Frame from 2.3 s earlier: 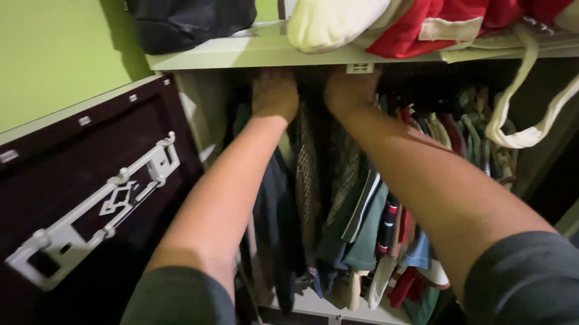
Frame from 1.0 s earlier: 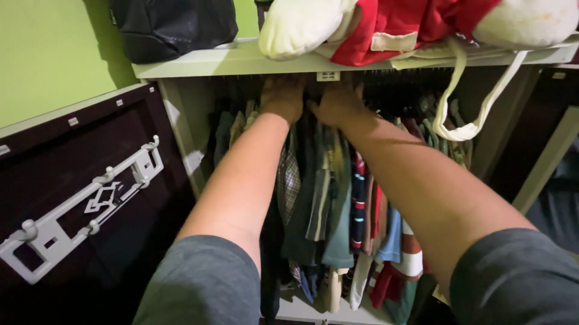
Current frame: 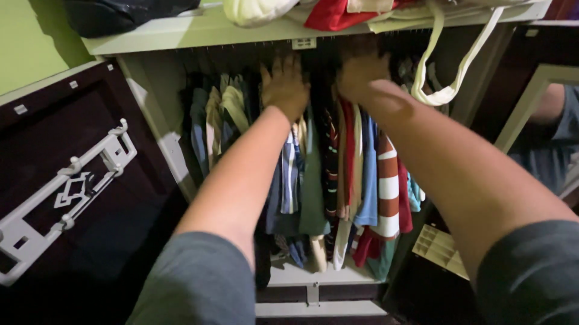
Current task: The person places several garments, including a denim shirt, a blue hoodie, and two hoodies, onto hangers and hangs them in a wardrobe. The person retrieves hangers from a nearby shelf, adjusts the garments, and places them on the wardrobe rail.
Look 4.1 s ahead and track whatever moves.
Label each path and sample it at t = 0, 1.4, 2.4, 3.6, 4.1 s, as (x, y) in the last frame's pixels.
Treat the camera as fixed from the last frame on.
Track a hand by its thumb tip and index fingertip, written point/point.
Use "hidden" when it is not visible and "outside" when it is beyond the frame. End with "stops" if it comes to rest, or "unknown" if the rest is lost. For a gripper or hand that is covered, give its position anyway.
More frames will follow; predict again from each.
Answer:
bunch of shirts on hangers: (321, 167) (317, 170) (306, 162) (281, 166) (276, 171)
left hand: (310, 85)/(298, 56) (263, 178)/(262, 169) (248, 160)/(252, 167) (227, 291)/(226, 289) (265, 172)/(266, 165)
right hand: (336, 78)/(345, 44) (289, 182)/(288, 174) (286, 156)/(292, 144) (269, 230)/(271, 223) (277, 188)/(272, 175)

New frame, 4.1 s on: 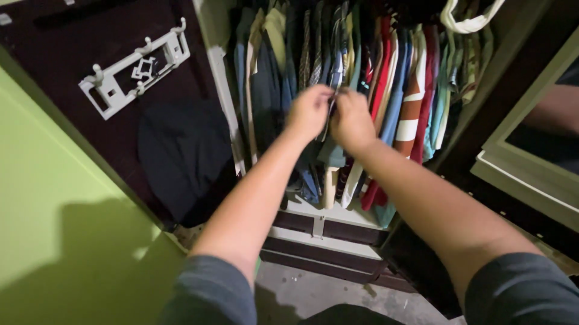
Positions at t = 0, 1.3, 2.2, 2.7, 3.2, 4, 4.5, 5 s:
dark brown wardrobe door with hook rack: (154, 122) (154, 122) (154, 122) (154, 122) (154, 122) (116, 203) (110, 224) (208, 157)
dark brown wardrobe door with mirror: (507, 185) (507, 185) (507, 185) (481, 156) (414, 192) (355, 179) (355, 175) (354, 169)
bunch of shirts on hangers: (344, 95) (340, 94) (317, 78) (255, 90) (255, 90) (255, 90) (255, 90) hidden
left hand: (324, 97)/(326, 90) (363, 101)/(379, 82) (329, 129)/(313, 106) (357, 132)/(347, 108) (276, 129)/(269, 119) (119, 191)/(65, 192) (122, 206)/(99, 216) (288, 143)/(277, 120)
right hand: (335, 115)/(333, 100) (356, 135)/(362, 118) (382, 166)/(392, 133) (455, 143)/(511, 114) (396, 161)/(404, 139) (283, 147)/(286, 105) (287, 136)/(289, 92) (295, 134)/(294, 93)

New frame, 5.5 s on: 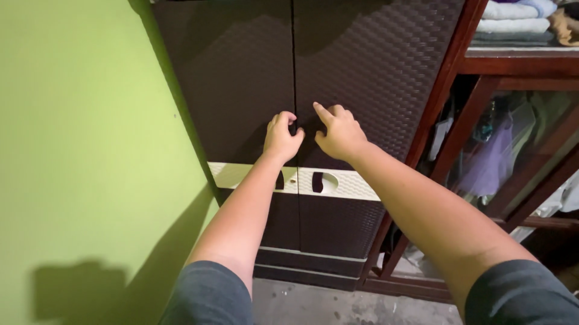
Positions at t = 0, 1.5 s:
dark brown wardrobe door with hook rack: (249, 117) (207, 168)
dark brown wardrobe door with mirror: (362, 117) (297, 155)
left hand: (301, 130)/(294, 118) (184, 225)/(189, 228)
right hand: (319, 136)/(316, 102) (350, 201)/(351, 181)

